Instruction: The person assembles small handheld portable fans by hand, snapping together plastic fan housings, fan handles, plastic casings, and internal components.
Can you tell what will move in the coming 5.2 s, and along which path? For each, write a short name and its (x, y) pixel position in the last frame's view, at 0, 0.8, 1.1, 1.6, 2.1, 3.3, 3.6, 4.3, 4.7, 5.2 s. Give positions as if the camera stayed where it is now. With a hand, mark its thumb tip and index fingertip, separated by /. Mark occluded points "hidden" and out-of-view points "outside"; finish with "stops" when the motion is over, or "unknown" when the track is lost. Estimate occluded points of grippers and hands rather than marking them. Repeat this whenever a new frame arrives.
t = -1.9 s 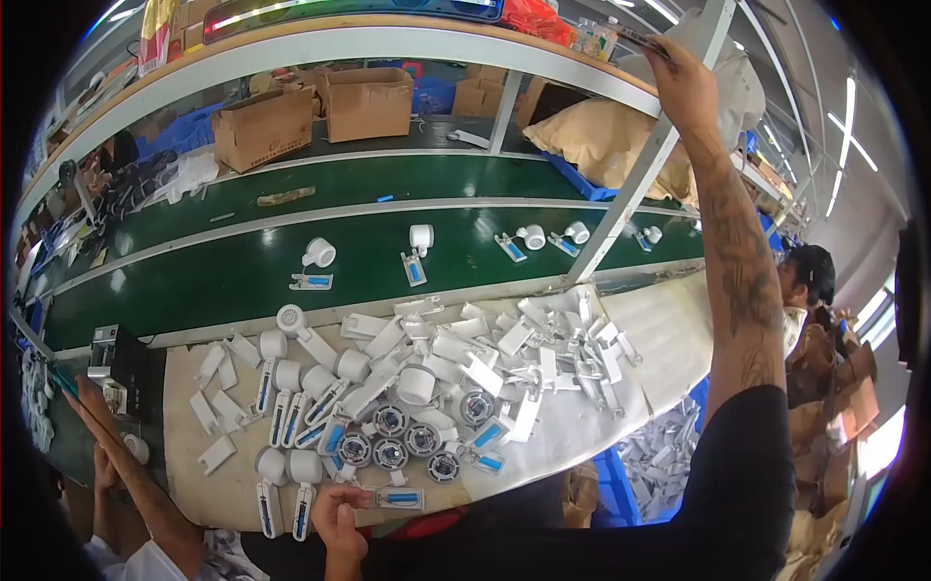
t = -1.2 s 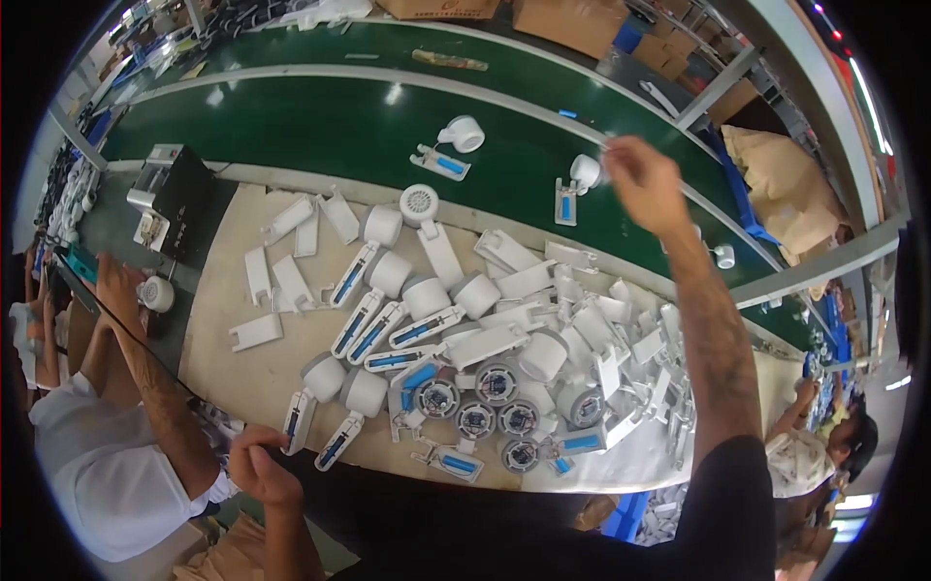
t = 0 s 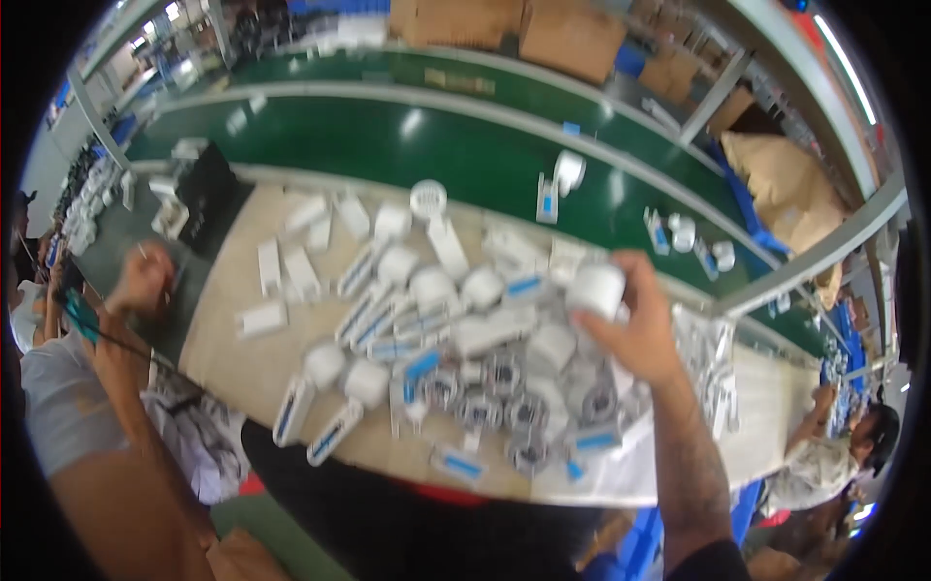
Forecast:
white handheld fan with blue battery: (591, 289) (617, 355) (603, 357) (604, 381) (572, 381) (469, 334) (478, 325) (484, 327) (454, 317) (303, 283)
white plastic handle cover: hidden hidden hidden hidden hidden (627, 297) (658, 345) (547, 383) (530, 381) (347, 350)
left hand: (163, 263)/(164, 261) (523, 367)/(552, 363) (537, 399)/(551, 381) (554, 424)/(561, 404) (557, 433)/(562, 416) (481, 367)/(491, 364) (495, 362)/(507, 361) (511, 367)/(521, 356) (496, 369)/(498, 339) (327, 327)/(330, 316)
right hand: (577, 313)/(606, 263) (633, 386)/(631, 299) (609, 389)/(615, 292) (609, 416)/(599, 329) (580, 411)/(558, 352) (624, 309)/(625, 285) (657, 359)/(652, 331) (561, 406)/(567, 388) (565, 407)/(591, 379) (481, 350)/(491, 349)

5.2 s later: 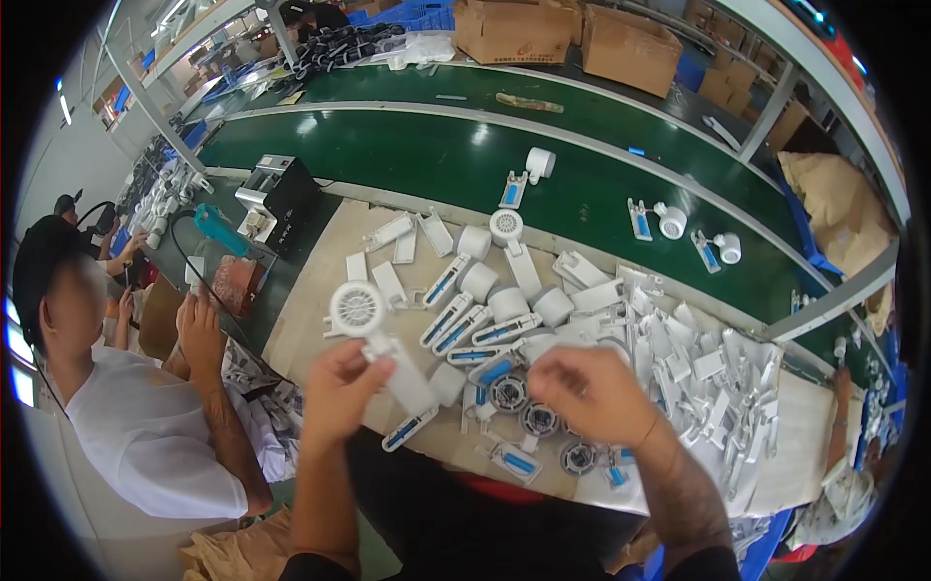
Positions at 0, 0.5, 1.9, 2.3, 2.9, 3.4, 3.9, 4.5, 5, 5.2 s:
white handheld fan with blue battery: (364, 320) (374, 353) (363, 331) stops
white handheld fan with blue battery: (537, 168) (537, 168) (612, 382) (609, 389) (599, 400) (601, 420) (523, 399) (523, 366) (535, 359) (520, 355)
white plastic handle cover: (406, 381) (349, 378) (340, 365) stops
white plastic handle cover: hidden hidden hidden hidden hidden hidden (703, 343) (654, 410) (588, 412) (580, 410)
left hand: (387, 359)/(389, 347) (366, 382)/(354, 361) (575, 439)/(579, 427) (577, 453)/(586, 438) (584, 457)/(594, 442) (589, 471)/(596, 452) (537, 435)/(544, 415) (533, 384)/(557, 394) (566, 388)/(571, 383) (556, 388)/(562, 371)
right hand: (530, 384)/(538, 381) (557, 177)/(515, 149) (633, 418)/(672, 318) (622, 427)/(638, 356) (620, 414)/(618, 367) (618, 435)/(610, 385) (683, 343)/(681, 317) (660, 432)/(652, 418) (617, 440)/(594, 424) (615, 438)/(623, 402)

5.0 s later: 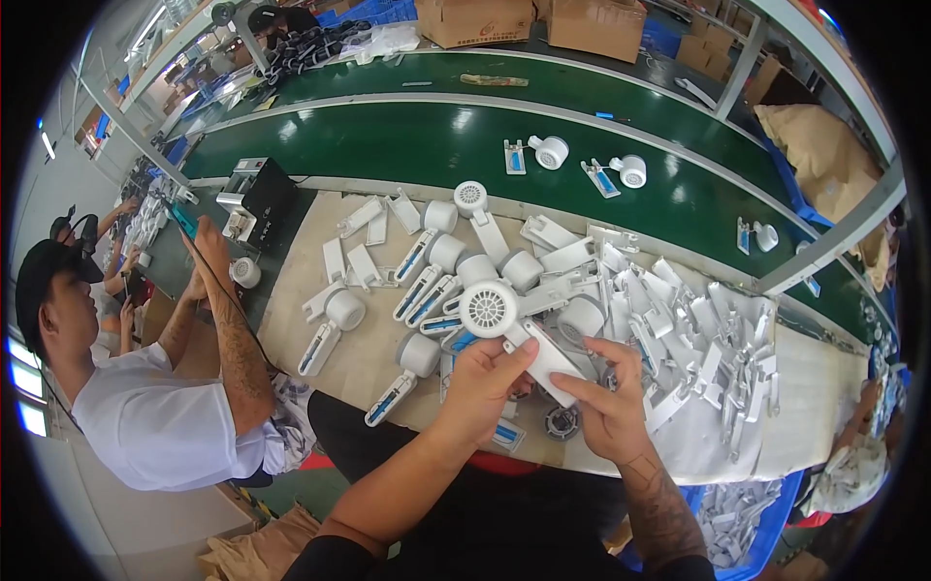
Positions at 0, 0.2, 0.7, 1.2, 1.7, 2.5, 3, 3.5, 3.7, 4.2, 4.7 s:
white handheld fan with blue battery: (496, 318) (478, 314) (399, 322) (315, 341) (380, 335) (359, 316) stops
white handheld fan with blue battery: (545, 153) (545, 153) (545, 153) (545, 153) (548, 141) (587, 323) (575, 330) (573, 339) (577, 342) (570, 373) (513, 352)
white plastic handle cover: (551, 366) (541, 364) (457, 359) (355, 351) (357, 358) (338, 352) stops
left hand: (529, 343)/(536, 340) (516, 343)/(525, 328) (435, 352)/(435, 323) (341, 354)/(330, 336) (368, 367)/(354, 356) (525, 371)/(534, 348) (527, 391)/(535, 372) (527, 387)/(541, 376) (533, 397)/(547, 377) (552, 426)/(558, 412) (520, 393)/(534, 382)
right hand: (592, 396)/(562, 379) (588, 393)/(589, 354) (468, 383)/(467, 375) (415, 332)/(421, 332) (530, 153)/(550, 135) (572, 348)/(578, 268) (565, 371)/(564, 271) (567, 390)/(563, 282) (571, 393)/(567, 284) (574, 404)/(547, 334) (601, 297)/(588, 248)

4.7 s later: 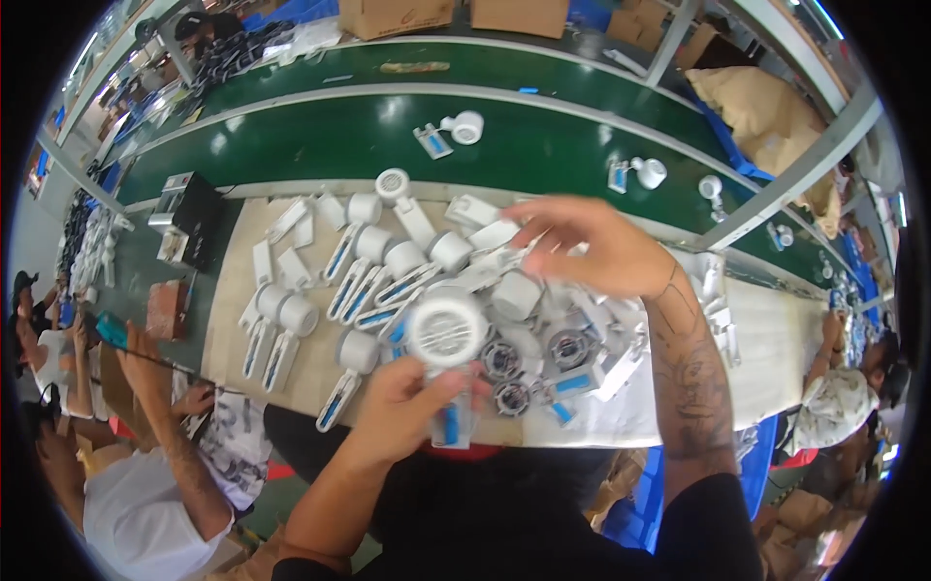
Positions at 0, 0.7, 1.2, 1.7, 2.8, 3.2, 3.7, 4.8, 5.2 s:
white handheld fan with blue battery: (447, 337) (392, 314) (389, 308) (309, 314) (215, 256) (169, 296) stops
white handheld fan with blue battery: (460, 129) (460, 129) (460, 129) (460, 129) (428, 127) (475, 170) (507, 251) (438, 258) (453, 255)
white plastic handle cover: hidden (578, 230) (467, 358) (378, 350) (218, 284) (187, 287) hidden hidden hidden
left hand: (460, 378)/(474, 365) (426, 354)/(441, 339) (419, 338)/(449, 331) (392, 353)/(393, 313) (235, 285)/(220, 278) (313, 232)/(330, 222) (462, 302)/(476, 295) (434, 332)/(444, 324) (436, 322)/(443, 315)
right hand: (530, 268)/(512, 221) (592, 235)/(593, 221) (494, 373)/(498, 347) (444, 372)/(458, 349) (408, 142)/(418, 110) (435, 191)/(440, 118) (497, 291)/(502, 195) (440, 310)/(395, 231) (446, 307)/(413, 209)

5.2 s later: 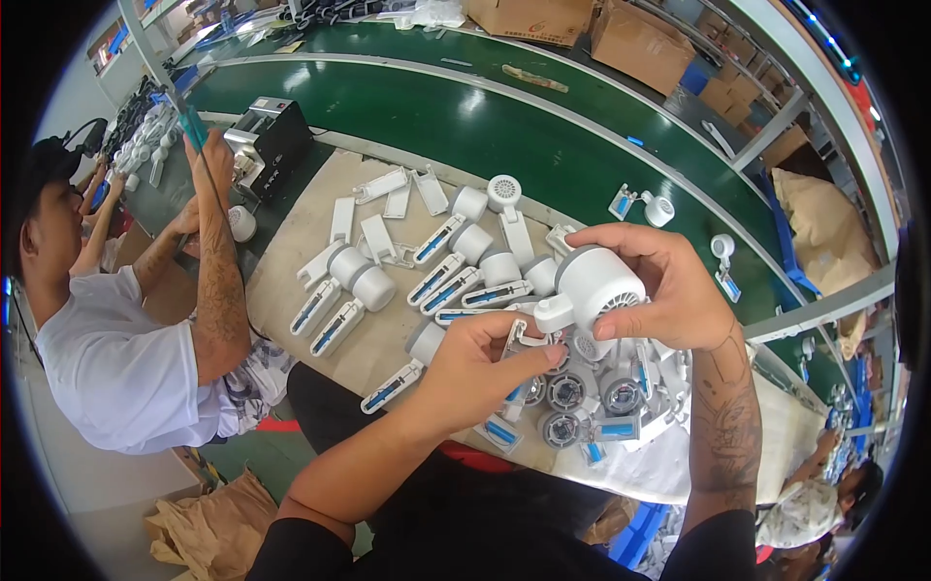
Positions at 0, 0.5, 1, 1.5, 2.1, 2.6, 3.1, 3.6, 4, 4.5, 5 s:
white handheld fan with blue battery: (591, 293) (624, 346) (628, 319) (649, 353) (610, 366) (491, 306) (524, 306) (538, 308) (459, 259) (300, 165) (317, 189)
white handheld fan with blue battery: (652, 209) (652, 209) (652, 209) (652, 209) (652, 209) (652, 209) (652, 209) (652, 209) (652, 209) (592, 173) (609, 216)
white plastic handle cover: hidden hidden hidden hidden hidden hidden (624, 348) (573, 355) (517, 323) (305, 230) hidden
left hand: (558, 350)/(561, 344) (586, 400)/(589, 387) (572, 370)/(574, 343) (592, 392)/(594, 382) (588, 419)/(589, 400) (493, 339)/(496, 323) (515, 328)/(539, 322) (560, 349)/(561, 324) (490, 308)/(494, 284) (310, 207)/(293, 201) (323, 205)/(307, 189)
right hand: (597, 345)/(574, 240) (623, 385)/(589, 302) (610, 362)/(601, 255) (646, 374)/(631, 284) (594, 390)/(575, 331) (626, 337)/(643, 333) (610, 361)/(643, 328) (564, 369)/(592, 319) (530, 343)/(527, 346) (584, 171)/(603, 164) (621, 204)/(626, 192)

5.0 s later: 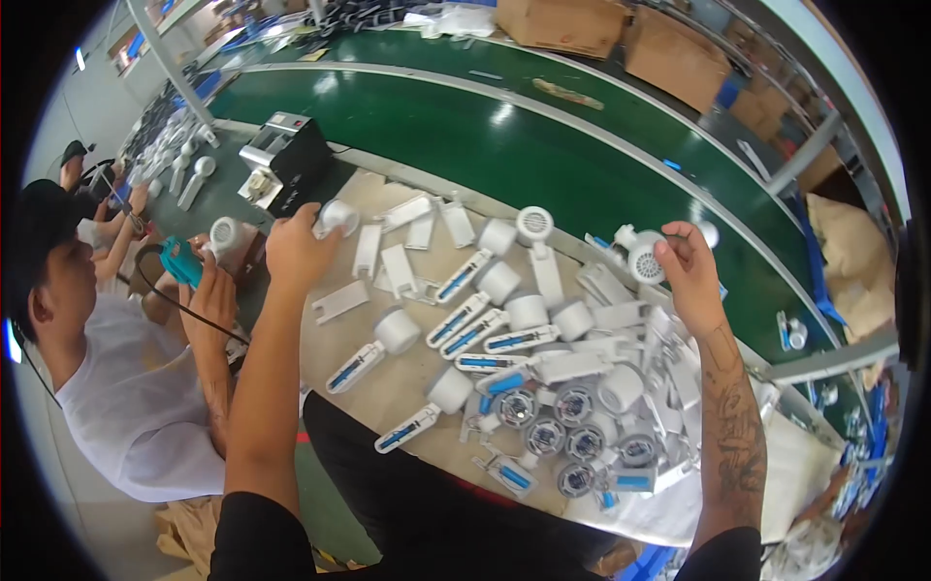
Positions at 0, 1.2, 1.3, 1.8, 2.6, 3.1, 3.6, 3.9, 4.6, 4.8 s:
white handheld fan with blue battery: (644, 257) (682, 424) (685, 431) (677, 474) (567, 412) (593, 401) (569, 398) (495, 371) (256, 296) (303, 323)
white handheld fan with blue battery: (707, 235) (707, 235) (707, 235) (707, 235) (707, 235) (707, 235) (707, 235) (707, 235) (707, 235) (633, 199)
white plastic handle cover: hidden hidden hidden hidden (684, 378) (617, 424) (594, 428) (531, 402) (280, 354) (311, 360)
left hand: (343, 233)/(327, 215) (621, 441)/(624, 435) (621, 446)/(623, 438) (620, 497)/(623, 478) (551, 416)/(564, 395) (573, 395)/(589, 397) (581, 417)/(586, 389) (511, 393)/(518, 366) (295, 355)/(283, 342) (324, 368)/(314, 349)
right hand: (658, 247)/(663, 232) (672, 454)/(699, 361) (675, 459)/(697, 370) (663, 489)/(646, 417) (682, 394)/(693, 378) (617, 447)/(649, 413) (593, 449)/(624, 416) (536, 426)/(533, 423) (593, 158)/(599, 150) (625, 197)/(630, 175)

